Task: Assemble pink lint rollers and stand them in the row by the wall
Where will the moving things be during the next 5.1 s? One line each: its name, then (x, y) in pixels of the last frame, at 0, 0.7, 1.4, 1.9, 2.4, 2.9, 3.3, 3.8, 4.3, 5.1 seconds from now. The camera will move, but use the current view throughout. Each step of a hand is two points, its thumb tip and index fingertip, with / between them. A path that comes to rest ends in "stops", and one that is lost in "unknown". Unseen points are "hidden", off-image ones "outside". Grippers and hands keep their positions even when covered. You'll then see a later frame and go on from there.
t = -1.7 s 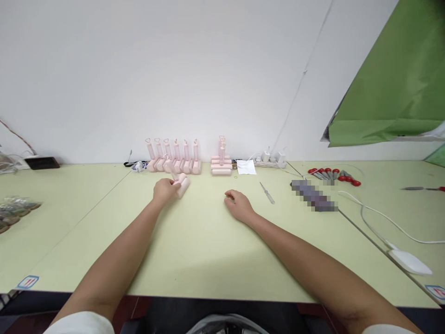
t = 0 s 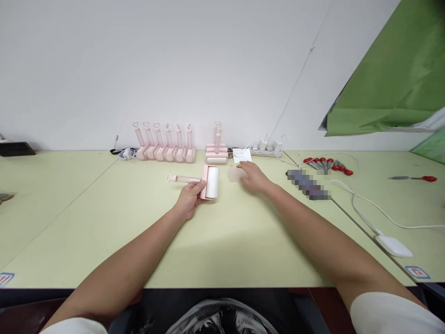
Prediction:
pink lint roller head frame: (205, 181) (227, 186) (231, 191) (231, 194) (230, 196) (229, 199) (206, 191) (183, 184) (186, 190) (186, 190)
white sticky paper roll: (213, 183) (235, 187) (232, 190) (237, 194) (234, 191) (236, 190) (241, 190) (243, 198) (240, 204) (239, 203)
clear pink handle tube: (188, 179) (213, 186) (213, 201) (211, 202) (210, 203) (209, 204) (191, 202) (172, 199) stops
pink heart-loop handle cap: (172, 177) (182, 190) (195, 207) (194, 208) (193, 210) (192, 212) (175, 211) (157, 210) stops
left hand: (208, 180)/(207, 182) (203, 179)/(199, 171) (229, 192)/(228, 185) (226, 197)/(230, 197) (222, 198)/(230, 194) (226, 192)/(232, 185) (213, 202)/(219, 204) (211, 187)/(209, 185) (230, 205)/(231, 203) (225, 205)/(229, 197)
right hand: (240, 178)/(234, 169) (233, 189)/(232, 181) (228, 195)/(223, 184) (228, 191)/(222, 191) (226, 191)/(225, 191) (246, 175)/(229, 179) (249, 171)/(236, 183) (235, 187)/(245, 199) (232, 201)/(244, 208) (230, 202)/(242, 207)

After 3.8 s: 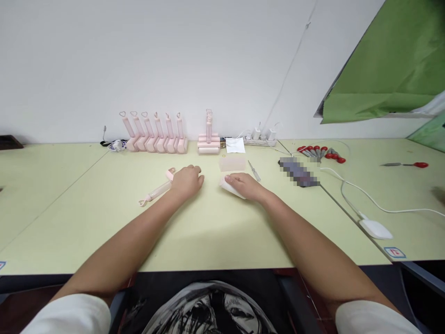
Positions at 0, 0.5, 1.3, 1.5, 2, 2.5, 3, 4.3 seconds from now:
white sticky paper roll: (232, 187) (229, 193) (228, 192) (229, 192) (231, 188) (237, 175) (226, 185) (214, 170)
round pink end cap: hidden (217, 193) (216, 191) (213, 189) (210, 182) (214, 189) (217, 197) (217, 197)
left hand: (201, 177)/(199, 176) (218, 194)/(220, 193) (215, 195)/(219, 186) (212, 193)/(219, 182) (210, 184)/(215, 178) (220, 200)/(226, 193) (218, 179)/(212, 165) (207, 171)/(203, 171)
right hand: (224, 177)/(235, 188) (221, 191)/(233, 197) (219, 191)/(231, 196) (220, 189)/(233, 194) (222, 177)/(231, 188) (238, 161)/(234, 170) (223, 174)/(221, 183) (228, 177)/(227, 172)

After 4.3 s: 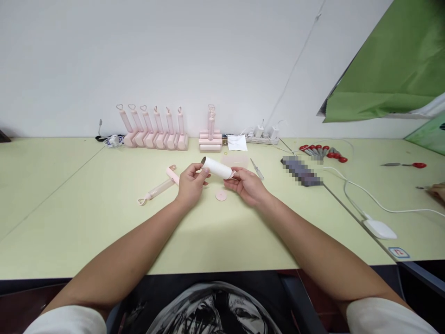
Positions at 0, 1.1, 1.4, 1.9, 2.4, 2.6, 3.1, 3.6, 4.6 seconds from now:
white sticky paper roll: (218, 168) (265, 153) (260, 163) (257, 156) (253, 156) (254, 155) (251, 152) stops
round pink end cap: (233, 173) (232, 183) hidden hidden hidden hidden hidden (237, 174) (229, 176)
left hand: (210, 169)/(206, 169) (247, 217)/(239, 188) (248, 204)/(237, 181) (262, 199)/(246, 179) (259, 194)/(241, 176) (256, 189)/(238, 172) (256, 183)/(240, 167) (239, 165)/(233, 155) (179, 176)/(177, 167)
right hand: (232, 175)/(231, 170) (256, 157)/(261, 154) (253, 164)/(257, 162) (249, 160)/(256, 158) (254, 154)/(258, 154) (253, 163)/(256, 156) (247, 163)/(250, 159) (260, 166)/(259, 161) (231, 181)/(229, 168)

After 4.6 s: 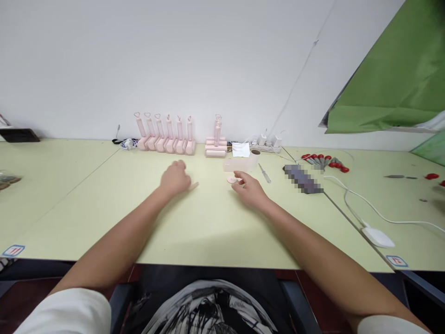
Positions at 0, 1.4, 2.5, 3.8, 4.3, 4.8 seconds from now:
pink lint roller head frame: (186, 181) (226, 194) (233, 172) (238, 172) stops
round pink end cap: (232, 180) (242, 178) stops
clear pink handle tube: hidden (214, 193) (208, 185) (221, 195) (221, 208) (225, 204)
left hand: (186, 177)/(185, 170) (217, 199)/(206, 199) (211, 189)/(203, 193) (215, 197)/(214, 195) (224, 213)/(216, 209) (225, 208)/(215, 203)
right hand: (234, 184)/(233, 173) (222, 190)/(217, 189) (237, 170)/(238, 172) (225, 195)/(232, 202) (222, 210)/(225, 216) (226, 206)/(229, 213)

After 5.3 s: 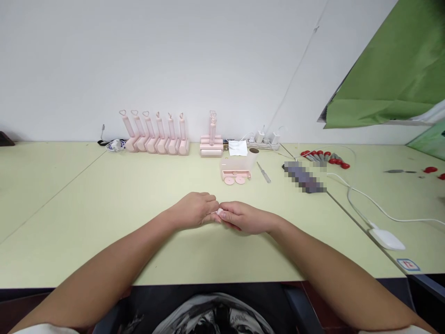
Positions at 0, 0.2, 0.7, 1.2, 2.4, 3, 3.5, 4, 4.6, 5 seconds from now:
clear pink handle tube: (222, 213) (220, 209) (221, 213) (223, 214) (232, 185) (270, 172) (269, 169) (268, 163) (257, 161) (254, 163)
pink heart-loop handle cap: hidden hidden hidden hidden (191, 185) (197, 189) (198, 189) (200, 191) stops
left hand: (222, 220)/(211, 215) (220, 219)/(207, 213) (222, 223)/(208, 215) (223, 225)/(210, 217) (201, 183)/(187, 195) (203, 190)/(189, 196) (203, 191)/(190, 197) (206, 193)/(190, 197) stops
right hand: (217, 214)/(223, 224) (215, 212)/(217, 221) (217, 216)/(219, 224) (217, 219)/(217, 226) (234, 192)/(227, 183) (266, 169)/(266, 161) (266, 173)/(267, 165) (262, 166)/(267, 158) (253, 162)/(258, 157) (254, 165)/(264, 155)

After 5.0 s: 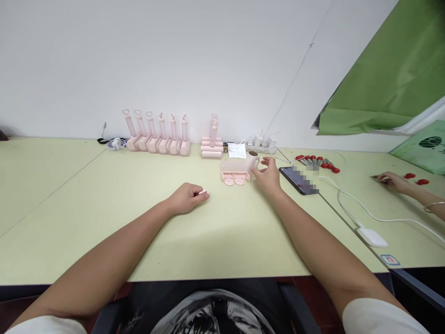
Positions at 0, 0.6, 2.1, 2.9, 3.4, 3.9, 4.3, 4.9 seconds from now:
pink heart-loop handle cap: (202, 193) (222, 199) (248, 182) (248, 182) (248, 182) (248, 182) (248, 182) hidden
pink lint roller: (185, 140) (185, 140) (184, 138) (189, 140) (208, 187) (211, 194) (206, 189) (175, 167)
translucent pink roller cover: hidden hidden (185, 151) (189, 153) (216, 198) (223, 200) (221, 197) (221, 160)
left hand: (209, 195)/(192, 198) (218, 211)/(207, 213) (185, 136)/(182, 136) (189, 138)/(186, 141) (206, 174)/(202, 180) (218, 198)/(217, 198) (211, 190)/(211, 192) (180, 163)/(180, 170)
right hand: (252, 167)/(262, 158) (226, 196)/(225, 200) (226, 196)/(233, 198) (224, 194)/(228, 196) (221, 197)/(216, 193) (226, 197)/(224, 186) (225, 195)/(224, 185) (219, 157)/(221, 152)

